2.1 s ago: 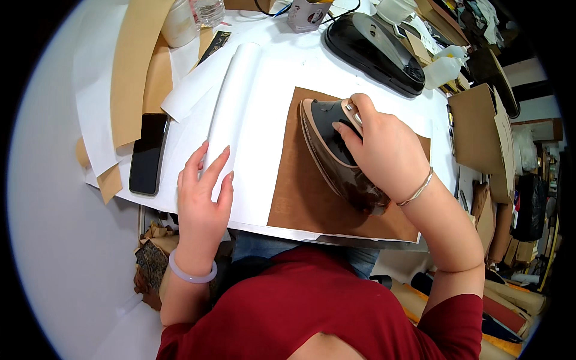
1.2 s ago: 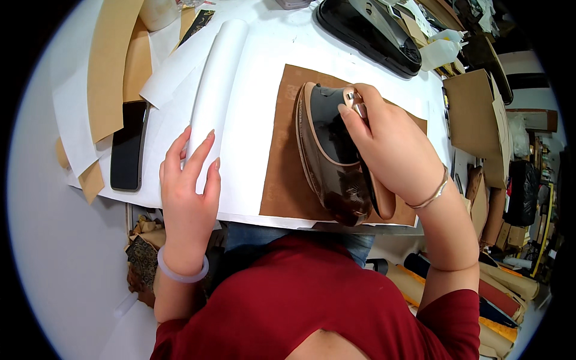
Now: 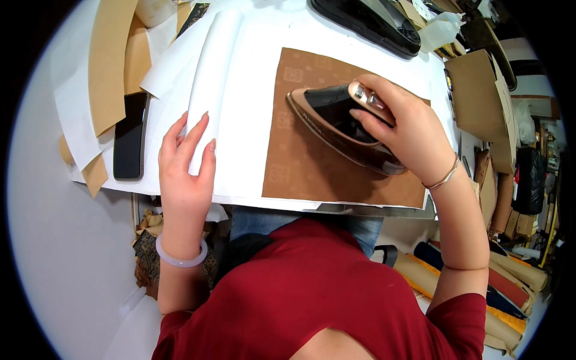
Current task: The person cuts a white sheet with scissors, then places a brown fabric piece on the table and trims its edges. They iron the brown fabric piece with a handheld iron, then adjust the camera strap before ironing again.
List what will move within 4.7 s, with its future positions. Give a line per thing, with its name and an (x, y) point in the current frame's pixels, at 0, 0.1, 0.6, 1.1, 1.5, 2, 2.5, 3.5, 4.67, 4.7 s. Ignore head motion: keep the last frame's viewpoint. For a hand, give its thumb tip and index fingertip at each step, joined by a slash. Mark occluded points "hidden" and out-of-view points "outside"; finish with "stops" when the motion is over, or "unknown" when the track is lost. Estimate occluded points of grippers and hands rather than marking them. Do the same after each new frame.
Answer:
rose-gold and black cordless iron: (351, 126) (345, 132) (342, 169) (341, 179) (355, 141) (352, 182) (368, 166) (396, 163) (407, 176) (407, 176)
left hand: (207, 146)/(207, 118) (209, 145)/(207, 118) (207, 146)/(205, 118) (208, 145)/(205, 117) (203, 141)/(201, 115) (200, 141)/(200, 116) (197, 141)/(197, 115) (187, 135)/(184, 111) (262, 291)/(261, 272) (261, 289)/(259, 272)
right hand: (359, 114)/(363, 87) (355, 126)/(356, 96) (357, 194)/(342, 166) (351, 202)/(340, 176) (362, 143)/(361, 114) (365, 193)/(364, 166) (377, 170)/(381, 148) (407, 162)/(410, 142) (356, 268)/(351, 264) (356, 269)/(350, 264)

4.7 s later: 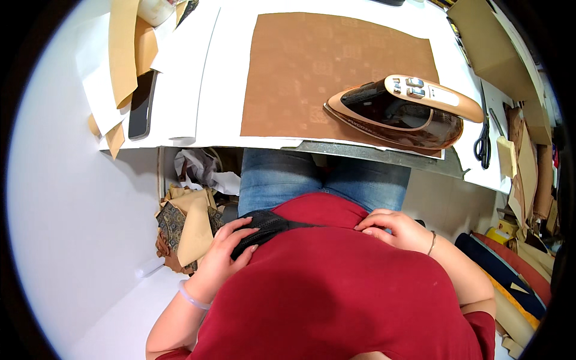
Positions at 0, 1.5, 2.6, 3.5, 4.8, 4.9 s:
left hand: (256, 251)/(255, 231) (317, 236)/(315, 228) (372, 238)/(364, 243) (367, 243)/(362, 246) (346, 219)/(339, 221) (346, 222)/(338, 225)
right hand: (366, 237)/(361, 231) (368, 238)/(378, 241) (365, 277)/(362, 264) (368, 272)/(367, 250) (359, 248)/(353, 231) (364, 252)/(357, 239)

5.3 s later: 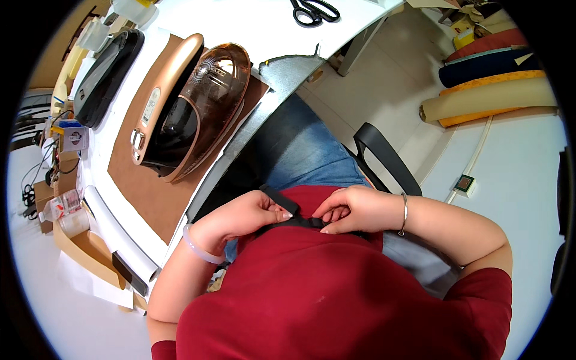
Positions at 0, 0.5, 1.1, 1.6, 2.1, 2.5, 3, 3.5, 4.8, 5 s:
left hand: (292, 217)/(290, 225) (278, 198)/(281, 203) (306, 230)/(305, 211) (298, 218)/(298, 209) (319, 222)/(315, 221) (337, 218)/(332, 221) (344, 223)/(344, 218) (346, 228)/(344, 223) (324, 225)/(321, 220) (327, 221)/(325, 216)
right hand: (325, 234)/(318, 220) (304, 221)/(304, 211) (320, 210)/(317, 207) (361, 252)/(360, 237) (355, 245)/(356, 231) (358, 239)/(356, 227) (356, 239)/(354, 227) (354, 241)/(353, 227) (347, 244)/(351, 226) (349, 243)/(352, 227)

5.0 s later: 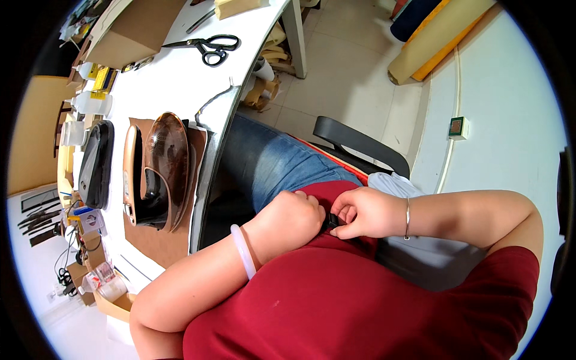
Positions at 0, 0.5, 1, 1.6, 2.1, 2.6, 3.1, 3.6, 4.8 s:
left hand: (307, 222)/(305, 218) (295, 229)/(291, 225) (299, 224)/(296, 219) (317, 221)/(323, 206) (307, 222)/(311, 214) (335, 217)/(335, 210) (250, 248)/(258, 231) (270, 300)/(265, 287) (201, 286)/(202, 276)
right hand: (334, 236)/(338, 220) (325, 237)/(331, 222) (330, 230)/(340, 216) (334, 224)/(341, 213) (334, 224)/(340, 217) (354, 222)/(355, 213) (344, 228)/(346, 216) (342, 221)/(338, 207) (162, 183)/(137, 179)

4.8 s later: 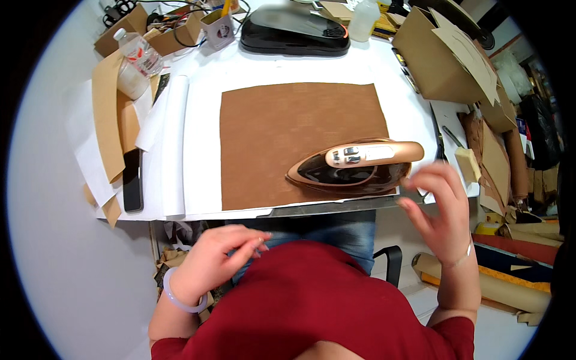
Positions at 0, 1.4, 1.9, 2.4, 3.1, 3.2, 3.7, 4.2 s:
rose-gold and black cordless iron: (353, 167) (290, 162) (279, 175) (283, 167) (271, 140) (268, 141) (247, 147) (270, 127)
left hand: (255, 243)/(263, 237) (202, 205)/(206, 183) (174, 219)/(173, 198) (173, 221)/(172, 203) (175, 225)/(173, 206) (174, 225)/(173, 207) (176, 223)/(176, 203) (274, 135)/(256, 90)
right hand: (397, 206)/(407, 187) (292, 165)/(300, 138) (293, 179)/(296, 153) (298, 171)/(299, 145) (266, 121)/(290, 111) (254, 119)/(283, 113) (221, 118)/(249, 107) (291, 135)/(306, 105)

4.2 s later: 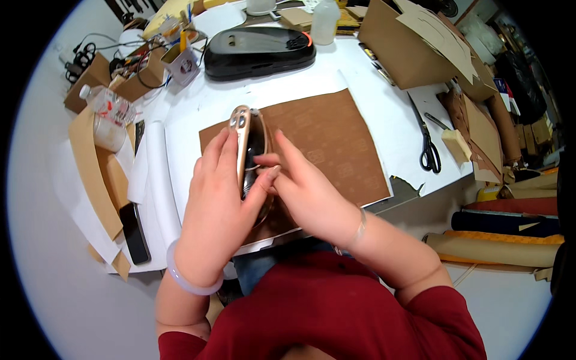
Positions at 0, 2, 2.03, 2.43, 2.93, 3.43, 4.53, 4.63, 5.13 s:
rose-gold and black cordless iron: (252, 164) (292, 168) (292, 172) (286, 180) (291, 183) (307, 171) (277, 177) (266, 184) (281, 183)
left hand: (257, 177)/(229, 134) (265, 184)/(265, 142) (264, 189)/(263, 146) (278, 206)/(284, 168) (278, 213)/(287, 175) (287, 193)/(301, 153) (276, 172)/(257, 147) (261, 162)/(242, 152) (253, 199)/(282, 183)
right hand: (274, 171)/(283, 133) (407, 222)/(409, 210) (412, 210)/(413, 199) (330, 101)/(330, 99) (323, 98)/(327, 99) (352, 95)/(351, 87) (397, 216)/(396, 205) (382, 208)/(378, 192) (341, 180)/(339, 155)

